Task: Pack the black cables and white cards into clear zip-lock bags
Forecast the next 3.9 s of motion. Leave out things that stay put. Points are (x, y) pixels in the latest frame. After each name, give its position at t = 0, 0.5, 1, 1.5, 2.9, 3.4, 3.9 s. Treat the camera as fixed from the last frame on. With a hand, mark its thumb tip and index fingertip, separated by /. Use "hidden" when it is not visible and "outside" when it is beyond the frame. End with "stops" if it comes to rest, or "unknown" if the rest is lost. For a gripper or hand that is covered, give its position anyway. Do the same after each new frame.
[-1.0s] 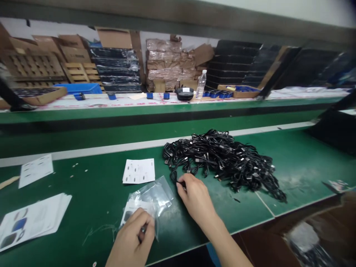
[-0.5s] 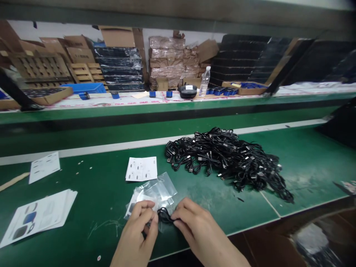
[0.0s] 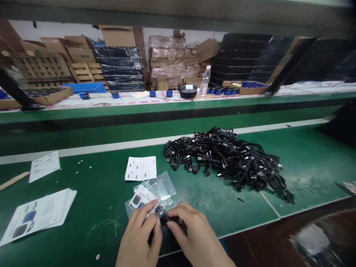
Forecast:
coiled black cable: (167, 217) (164, 215) (162, 218) (158, 218) (153, 251) (152, 259) (154, 261)
clear zip-lock bag: (144, 206) (145, 206) (148, 211) (154, 216) (156, 249) (154, 254) (157, 255)
white printed card: (142, 200) (143, 201) (144, 205) (151, 212) (157, 253) (156, 259) (159, 261)
left hand: (157, 222)/(160, 228) (156, 223)/(160, 232) (157, 229)/(163, 239) (160, 245)/(164, 262) (146, 225)/(146, 238) (151, 227)/(153, 237) (150, 233)/(150, 248)
right hand: (173, 223)/(165, 222) (167, 221)/(172, 217) (170, 228)/(167, 217) (165, 222)/(164, 222) (166, 219)/(169, 230) (164, 228)/(165, 236) (162, 229)/(163, 238)

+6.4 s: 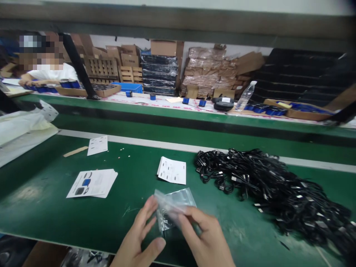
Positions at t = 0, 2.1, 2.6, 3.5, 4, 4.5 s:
clear zip-lock bag: (170, 208) (179, 234) (178, 238) (151, 217) (150, 211) (148, 212)
right hand: (176, 214)/(167, 213) (180, 234)/(175, 242) (183, 244)/(175, 249) (178, 231)/(172, 238) (169, 193)/(169, 178) (174, 173)/(173, 178)

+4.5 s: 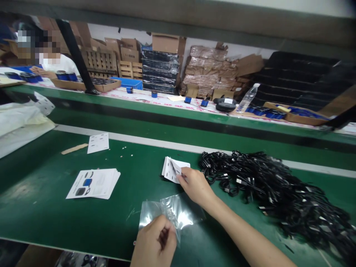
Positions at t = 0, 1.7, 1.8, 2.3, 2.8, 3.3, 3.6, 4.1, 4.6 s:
clear zip-lock bag: (156, 217) (168, 209) (167, 212) (173, 226) (178, 218) (179, 216) (180, 216) (179, 216) (183, 217)
white printed card: (178, 169) (192, 246) (188, 234) (174, 227) (179, 217) (179, 214) stops
coiled black cable: hidden hidden hidden hidden (217, 177) (211, 185) (210, 237) (209, 250) (204, 243)
left hand: (173, 227)/(170, 243) (179, 234)/(181, 248) (182, 238)/(184, 251) unknown
right hand: (181, 175)/(180, 180) (192, 243)/(187, 250) (194, 245)/(186, 250) (191, 240)/(195, 231) (225, 185)/(216, 181) (216, 187)/(216, 185) (216, 233)/(212, 238) (216, 255)/(210, 265) (211, 257)/(198, 233)

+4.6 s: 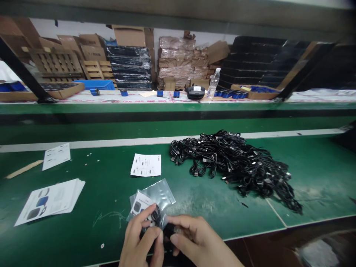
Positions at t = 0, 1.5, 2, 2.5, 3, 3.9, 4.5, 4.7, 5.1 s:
clear zip-lock bag: (147, 208) (153, 232) (150, 224) (152, 227) (149, 232) (143, 239) (149, 233) (147, 233) (149, 237)
white printed card: (145, 205) (148, 228) (142, 223) (145, 227) (142, 230) (139, 241) (149, 237) (148, 237) (150, 239)
coiled black cable: (165, 225) (149, 231) (144, 221) (146, 225) (145, 232) (140, 240) (148, 235) (146, 238) (149, 240)
left hand: (154, 233)/(161, 238) (152, 244)/(153, 249) (146, 221)/(136, 204) (146, 224)/(138, 203) (139, 221)/(133, 200) (140, 235)/(142, 220) (142, 215)/(144, 214) (140, 211)/(142, 217) (140, 212)/(141, 224)
right hand: (169, 236)/(162, 218) (162, 230)/(165, 238) (172, 221)/(168, 222) (163, 222)/(163, 225) (166, 233)/(166, 232) (159, 228)/(167, 228) (158, 214)/(159, 217) (158, 212)/(161, 218) (162, 209)/(164, 217)

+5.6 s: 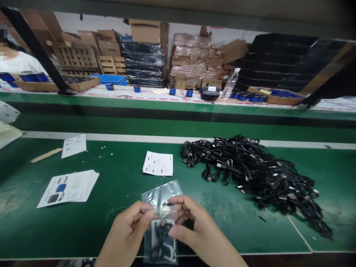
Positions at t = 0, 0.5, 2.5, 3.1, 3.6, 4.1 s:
clear zip-lock bag: (162, 197) (162, 197) (135, 246) (143, 215) (149, 219) (145, 219)
right hand: (167, 229)/(168, 215) (165, 216)/(168, 224) (150, 228)/(153, 234) (162, 218)/(159, 225) (151, 239)/(157, 242) (160, 239)/(155, 244)

